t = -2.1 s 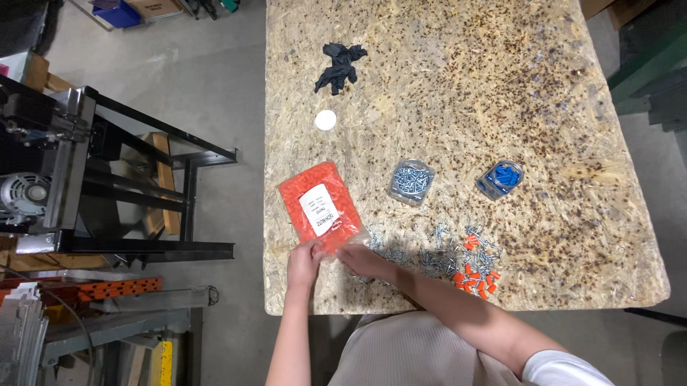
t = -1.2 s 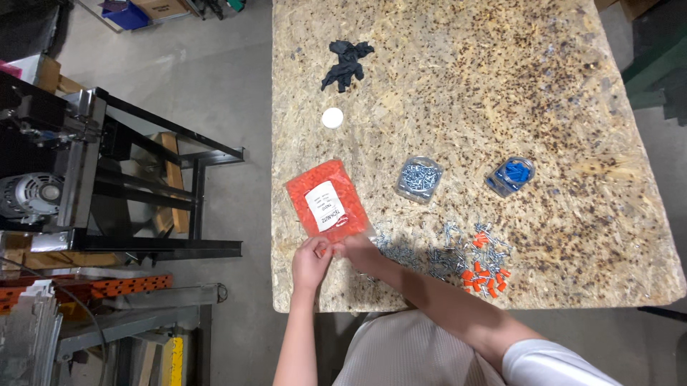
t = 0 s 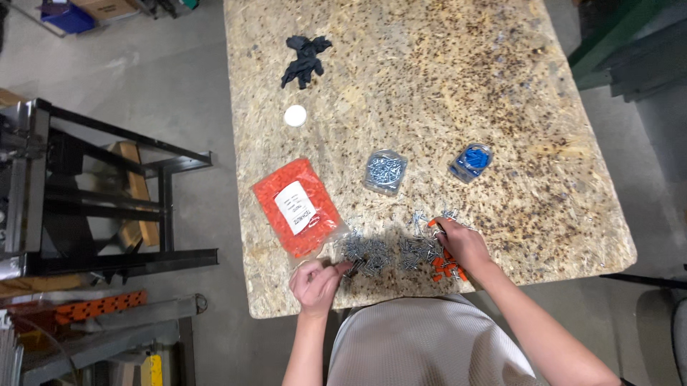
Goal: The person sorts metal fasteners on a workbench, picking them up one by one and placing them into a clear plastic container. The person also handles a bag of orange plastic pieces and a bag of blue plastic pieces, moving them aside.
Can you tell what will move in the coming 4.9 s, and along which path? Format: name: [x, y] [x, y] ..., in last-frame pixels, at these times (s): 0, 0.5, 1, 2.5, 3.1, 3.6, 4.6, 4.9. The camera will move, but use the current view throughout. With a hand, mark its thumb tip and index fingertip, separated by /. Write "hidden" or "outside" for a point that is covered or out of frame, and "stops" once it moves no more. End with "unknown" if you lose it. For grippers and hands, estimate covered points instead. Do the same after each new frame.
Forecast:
orange plastic cap: [433, 224] [422, 227] [390, 249] hidden hidden hidden hidden hidden
orange plastic cap: hidden hidden [445, 229] [445, 229] [445, 229] [445, 229] [436, 232] [389, 248]
left hand: [347, 261]/[338, 273] [329, 256]/[330, 255] [384, 266]/[381, 248] [341, 276]/[339, 262] [342, 273]/[338, 259] [337, 280]/[335, 266] [346, 277]/[345, 263] [373, 266]/[369, 247]
right hand: [439, 237]/[436, 223] [422, 233]/[422, 226] [392, 256]/[389, 252] [447, 221]/[439, 220] [411, 179]/[417, 178] [407, 172]/[407, 164] [444, 242]/[440, 236] [398, 252]/[391, 245]

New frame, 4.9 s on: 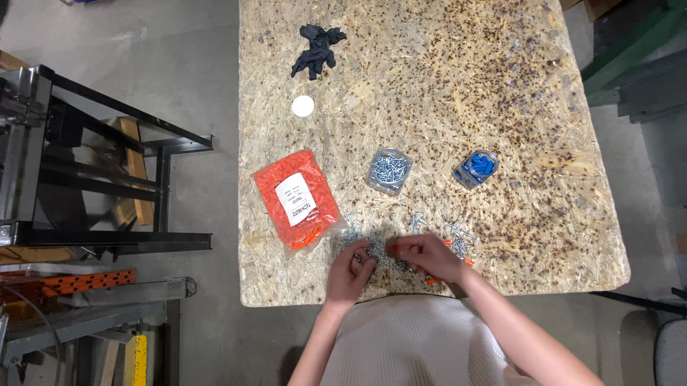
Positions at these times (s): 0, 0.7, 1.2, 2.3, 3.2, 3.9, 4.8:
orange plastic cap: [392, 248] [340, 239] [313, 234] hidden hidden hidden hidden
orange plastic cap: hidden hidden [446, 242] [446, 242] hidden [408, 248] [303, 238]
left hand: [373, 264]/[370, 245] [344, 249]/[344, 244] [313, 245]/[310, 244] [323, 259]/[323, 249] [325, 268]/[327, 257] [387, 269]/[387, 264] [308, 239]/[306, 236]
right hand: [399, 253]/[393, 246] [395, 256]/[387, 252] [462, 232]/[459, 229] [444, 233]/[447, 233] [445, 231]/[448, 242] [400, 258]/[404, 258] [466, 240]/[466, 230]

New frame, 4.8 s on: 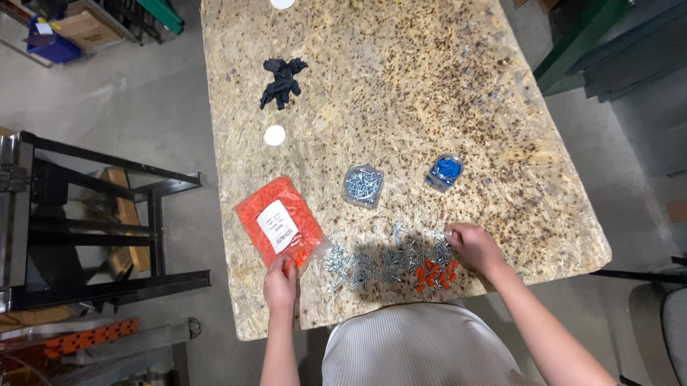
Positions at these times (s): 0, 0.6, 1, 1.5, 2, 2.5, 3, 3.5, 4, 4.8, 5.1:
orange plastic cap: hidden hidden hidden hidden hidden hidden [355, 282] [286, 272] hidden hidden hidden
left hand: [293, 264]/[291, 261] [294, 271]/[294, 270] [298, 270]/[300, 267] [306, 277]/[303, 266] [317, 276]/[320, 267] [361, 285]/[361, 270] [364, 288]/[363, 278] [296, 270]/[291, 270] [290, 271]/[294, 269] [304, 250]/[289, 244] [306, 257]/[291, 246]
right hand: [447, 242]/[445, 232] [446, 242]/[446, 240] [404, 208]/[407, 208] [397, 210]/[402, 212] [422, 277]/[423, 271] [386, 276]/[388, 269] [361, 285]/[362, 284] [398, 267]/[394, 264] [465, 233]/[466, 227] [429, 230]/[437, 234] [381, 195]/[383, 195]

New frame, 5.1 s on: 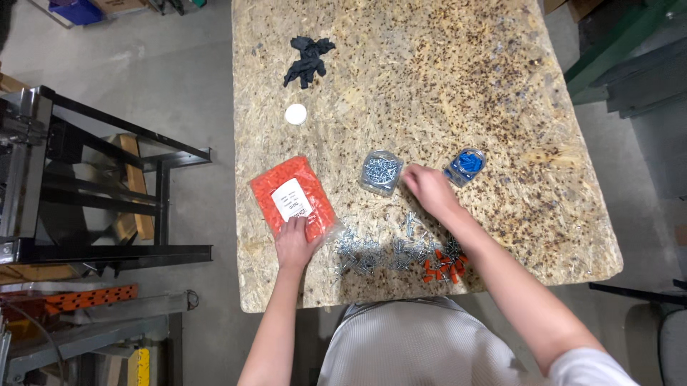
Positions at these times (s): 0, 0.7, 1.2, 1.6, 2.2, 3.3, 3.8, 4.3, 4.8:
orange plastic cap: hidden hidden hidden [391, 271] [311, 248] hidden hidden hidden hidden
left hand: [321, 238]/[307, 225] [307, 238]/[307, 237] [305, 247]/[302, 239] [376, 269]/[379, 265] [312, 255]/[308, 254] [308, 246]/[306, 243] [318, 258]/[313, 251] [298, 241]/[298, 243] [311, 247]/[309, 245]
right hand: [405, 183]/[406, 183] [434, 225]/[434, 228] [439, 259]/[446, 260] [386, 279]/[383, 269] [421, 262]/[420, 249] [432, 250]/[439, 253] [423, 220]/[426, 225] [407, 179]/[404, 176] [442, 261]/[442, 261]

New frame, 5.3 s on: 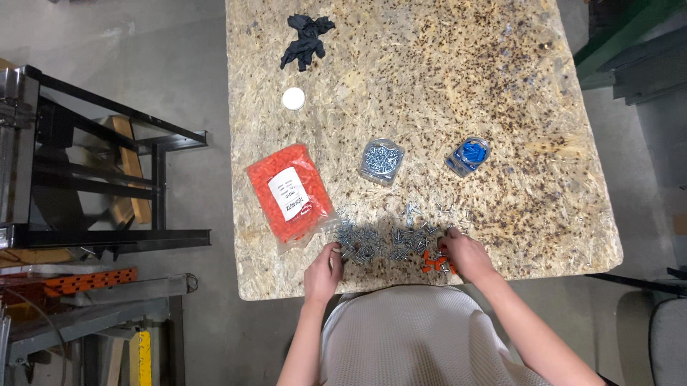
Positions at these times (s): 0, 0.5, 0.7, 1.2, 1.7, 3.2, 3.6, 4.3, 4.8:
orange plastic cap: hidden [385, 252] [381, 253] [301, 248] [298, 236] hidden hidden hidden hidden
orange plastic cap: hidden hidden hidden hidden hidden hidden hidden [438, 252] [389, 266]
left hand: [337, 257]/[341, 250] [381, 260]/[380, 247] [382, 257]/[383, 251] [309, 249]/[304, 246] [292, 241]/[289, 242] [311, 257]/[309, 249] [332, 258]/[327, 245] [346, 273]/[342, 255] [373, 278]/[370, 265]
right hand: [444, 253]/[440, 250] [390, 256]/[385, 246] [386, 258]/[383, 248] [454, 248]/[446, 234] [450, 259]/[448, 253] [390, 162]/[385, 157] [435, 216]/[436, 211] [440, 261]/[440, 258] [385, 272]/[384, 264]

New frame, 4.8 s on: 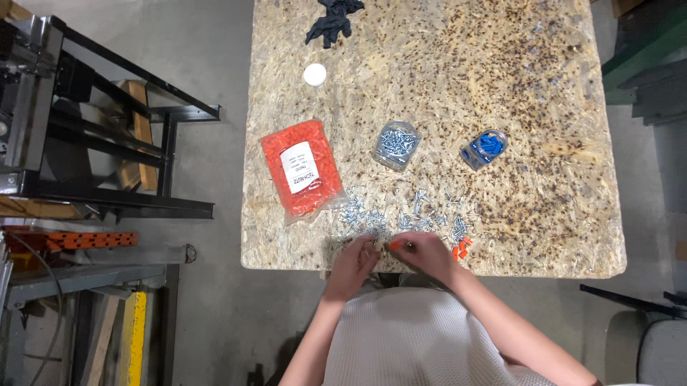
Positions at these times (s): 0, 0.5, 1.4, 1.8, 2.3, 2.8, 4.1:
orange plastic cap: [395, 246] [389, 249] [303, 212] hidden hidden hidden hidden
left hand: [378, 256]/[376, 242] [383, 251]/[387, 240] [305, 219]/[301, 215] [312, 213]/[307, 213] [315, 211]/[311, 215] [323, 215]/[321, 214] [394, 234]/[394, 226]
right hand: [390, 250]/[390, 243] [390, 254]/[388, 247] [448, 244]/[445, 241] [446, 205]/[445, 201] [406, 146]/[402, 139] [434, 208]/[430, 207] [409, 234]/[408, 228]

